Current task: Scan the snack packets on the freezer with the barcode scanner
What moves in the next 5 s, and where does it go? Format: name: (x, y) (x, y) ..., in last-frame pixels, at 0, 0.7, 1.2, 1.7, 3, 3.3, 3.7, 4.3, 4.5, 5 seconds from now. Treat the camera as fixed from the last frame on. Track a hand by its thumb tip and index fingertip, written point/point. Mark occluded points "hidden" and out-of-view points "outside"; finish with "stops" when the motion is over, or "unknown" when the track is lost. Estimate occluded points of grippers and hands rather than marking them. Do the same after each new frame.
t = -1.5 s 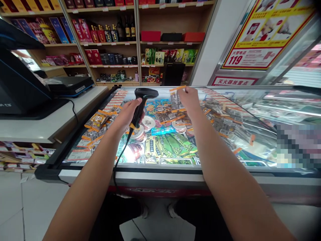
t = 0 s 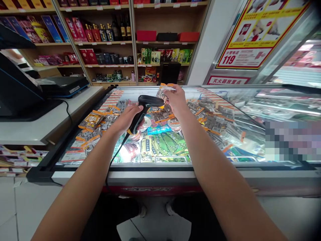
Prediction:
black corded barcode scanner: (142, 109) (121, 97) (111, 96) (121, 97) (124, 97) (99, 96) (58, 157) (87, 144) (91, 141) (106, 108)
orange-edged clear snack packet: hidden hidden (127, 120) (140, 109) hidden hidden hidden hidden hidden hidden
orange-edged clear snack packet: hidden hidden hidden hidden hidden hidden hidden (114, 122) (122, 126) (141, 116)
left hand: (143, 107)/(141, 116) (121, 90)/(124, 99) (105, 85)/(114, 95) (119, 88)/(124, 99) (122, 89)/(126, 100) (92, 88)/(105, 100) (49, 149)/(73, 147) (80, 138)/(96, 138) (85, 134)/(99, 136) (103, 96)/(113, 108)
right hand: (162, 89)/(166, 86) (169, 96)/(176, 89) (124, 123)/(126, 116) (141, 109)/(142, 109) (174, 99)/(180, 90) (136, 112)/(135, 104) (100, 113)/(106, 108) (107, 125)/(116, 119) (116, 132)/(124, 123) (137, 109)/(138, 110)

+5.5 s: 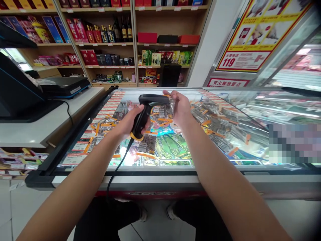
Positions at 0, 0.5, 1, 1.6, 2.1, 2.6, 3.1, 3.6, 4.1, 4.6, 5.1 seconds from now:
black corded barcode scanner: (145, 112) (144, 112) (126, 99) (133, 103) (140, 110) (132, 103) (127, 102) (136, 107) (141, 112) (132, 105) (132, 104)
orange-edged clear snack packet: (170, 105) (173, 108) (186, 104) hidden hidden hidden hidden hidden hidden hidden hidden
orange-edged clear snack packet: (142, 124) (142, 124) (142, 124) (148, 118) (163, 110) (188, 106) hidden hidden hidden hidden hidden
orange-edged clear snack packet: (147, 145) (147, 145) (147, 145) (147, 145) (147, 145) (147, 145) (146, 147) (159, 116) (163, 114) (162, 115) hidden
left hand: (146, 103)/(149, 117) (145, 104)/(149, 115) (121, 87)/(132, 100) (133, 95)/(137, 107) (141, 105)/(146, 114) (132, 94)/(136, 105) (126, 91)/(131, 103) (137, 99)/(139, 110) (143, 108)/(141, 117) (133, 97)/(135, 107) (133, 95)/(135, 105)
right hand: (172, 95)/(174, 98) (175, 96)/(179, 100) (174, 100)/(174, 101) (149, 111)/(147, 106) (165, 98)/(160, 97) (188, 96)/(191, 90) (144, 144)/(149, 132) (155, 113)/(152, 107) (163, 106)/(158, 104) (156, 117)/(156, 118) (140, 123)/(143, 117)

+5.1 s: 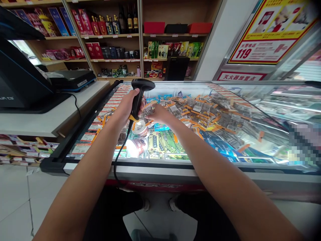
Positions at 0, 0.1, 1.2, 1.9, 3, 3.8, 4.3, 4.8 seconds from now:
black corded barcode scanner: (138, 96) (139, 97) (125, 92) (130, 92) (143, 97) (125, 87) (151, 105) (149, 105)
orange-edged clear snack packet: (147, 113) (151, 107) hidden hidden hidden hidden hidden hidden
orange-edged clear snack packet: hidden hidden hidden hidden hidden (135, 122) (174, 91) (174, 91)
left hand: (140, 86)/(142, 97) (141, 88)/(143, 99) (124, 77)/(131, 89) (132, 80)/(134, 91) (144, 91)/(144, 101) (122, 78)/(130, 88) (152, 103)/(147, 111) (152, 103)/(146, 111)
right hand: (146, 116)/(148, 111) (152, 106)/(152, 107) (165, 100)/(169, 91) (155, 106)/(158, 93) unknown

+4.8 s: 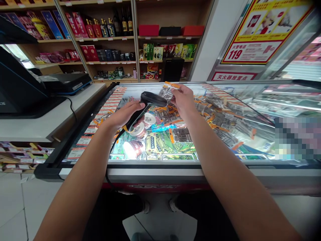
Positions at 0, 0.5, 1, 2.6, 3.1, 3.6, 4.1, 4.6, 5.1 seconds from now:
black corded barcode scanner: (145, 107) (119, 88) (110, 84) (142, 106) (141, 105) (124, 92) (109, 82) (110, 82) (130, 96)
orange-edged clear snack packet: (169, 92) (162, 111) hidden hidden hidden hidden hidden hidden hidden
orange-edged clear snack packet: hidden hidden (119, 128) (166, 88) (167, 88) (155, 106) hidden hidden hidden
orange-edged clear snack packet: hidden hidden hidden hidden hidden hidden hidden (128, 120) (155, 90)
left hand: (147, 105)/(142, 113) (114, 77)/(125, 90) (102, 77)/(115, 87) (140, 107)/(138, 109) (140, 106)/(135, 115) (123, 84)/(127, 96) (100, 71)/(116, 85) (102, 72)/(117, 85) (129, 87)/(132, 102)
right hand: (172, 89)/(171, 86) (160, 112)/(160, 116) (111, 133)/(121, 126) (167, 78)/(167, 85) (169, 78)/(168, 85) (150, 111)/(161, 109) (122, 128)/(115, 124) (129, 125)/(130, 117) (158, 84)/(153, 93)

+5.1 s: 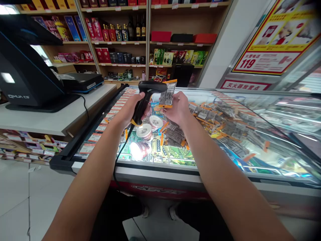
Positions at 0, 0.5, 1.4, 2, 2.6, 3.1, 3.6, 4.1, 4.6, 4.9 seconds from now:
black corded barcode scanner: (145, 99) (152, 107) (95, 95) (110, 100) (116, 105) (103, 96) (99, 97) (113, 104) (116, 108) (115, 104)
orange-edged clear snack packet: (168, 94) (174, 91) hidden hidden hidden hidden hidden hidden hidden hidden
orange-edged clear snack packet: hidden hidden (111, 138) (146, 99) (147, 99) (151, 116) hidden hidden hidden hidden
orange-edged clear snack packet: hidden hidden (112, 120) (112, 120) (112, 120) (112, 120) (110, 120) (138, 105) (142, 104) (148, 116)
left hand: (145, 91)/(146, 104) (153, 100)/(151, 116) (88, 87)/(104, 96) (106, 95)/(112, 109) (113, 99)/(119, 112) (97, 91)/(107, 100) (94, 91)/(103, 98) (109, 97)/(119, 108) (113, 102)/(121, 112) (114, 106)/(118, 106)
right hand: (171, 89)/(165, 98) (177, 86)/(173, 95) (117, 137)/(118, 126) (143, 103)/(144, 100) (146, 102)/(144, 99) (147, 116)/(150, 113) (113, 123)/(118, 115) (143, 105)/(146, 104) (147, 104)/(147, 101) (149, 113)/(154, 106)

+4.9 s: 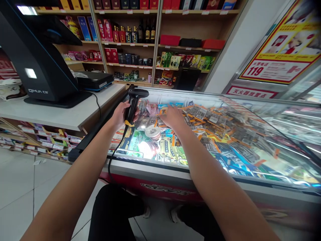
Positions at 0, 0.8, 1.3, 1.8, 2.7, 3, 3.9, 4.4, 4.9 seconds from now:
black corded barcode scanner: (133, 104) (207, 110) (199, 118) (195, 121) (196, 120) (194, 121) (195, 121) (192, 124) (197, 120)
orange-edged clear snack packet: hidden (171, 115) (167, 115) (166, 110) (132, 110) (130, 114) (130, 114) (130, 114) hidden
orange-edged clear snack packet: hidden hidden hidden hidden (167, 120) (168, 122) (160, 109) (161, 105) (152, 102)
left hand: (133, 105)/(135, 105) (168, 116)/(159, 116) (166, 124)/(161, 109) (163, 117)/(160, 101) (131, 110)/(129, 104) (165, 126)/(162, 116) (155, 111)/(156, 105) (156, 109)/(155, 98) (150, 109)/(154, 99)
right hand: (161, 114)/(165, 108) (205, 99)/(201, 106) (194, 111)/(190, 114) (188, 113)/(188, 121) (187, 111)/(187, 118) (186, 112)/(186, 118) (186, 114)/(187, 120) (183, 119)/(186, 124) (188, 114)/(189, 118)

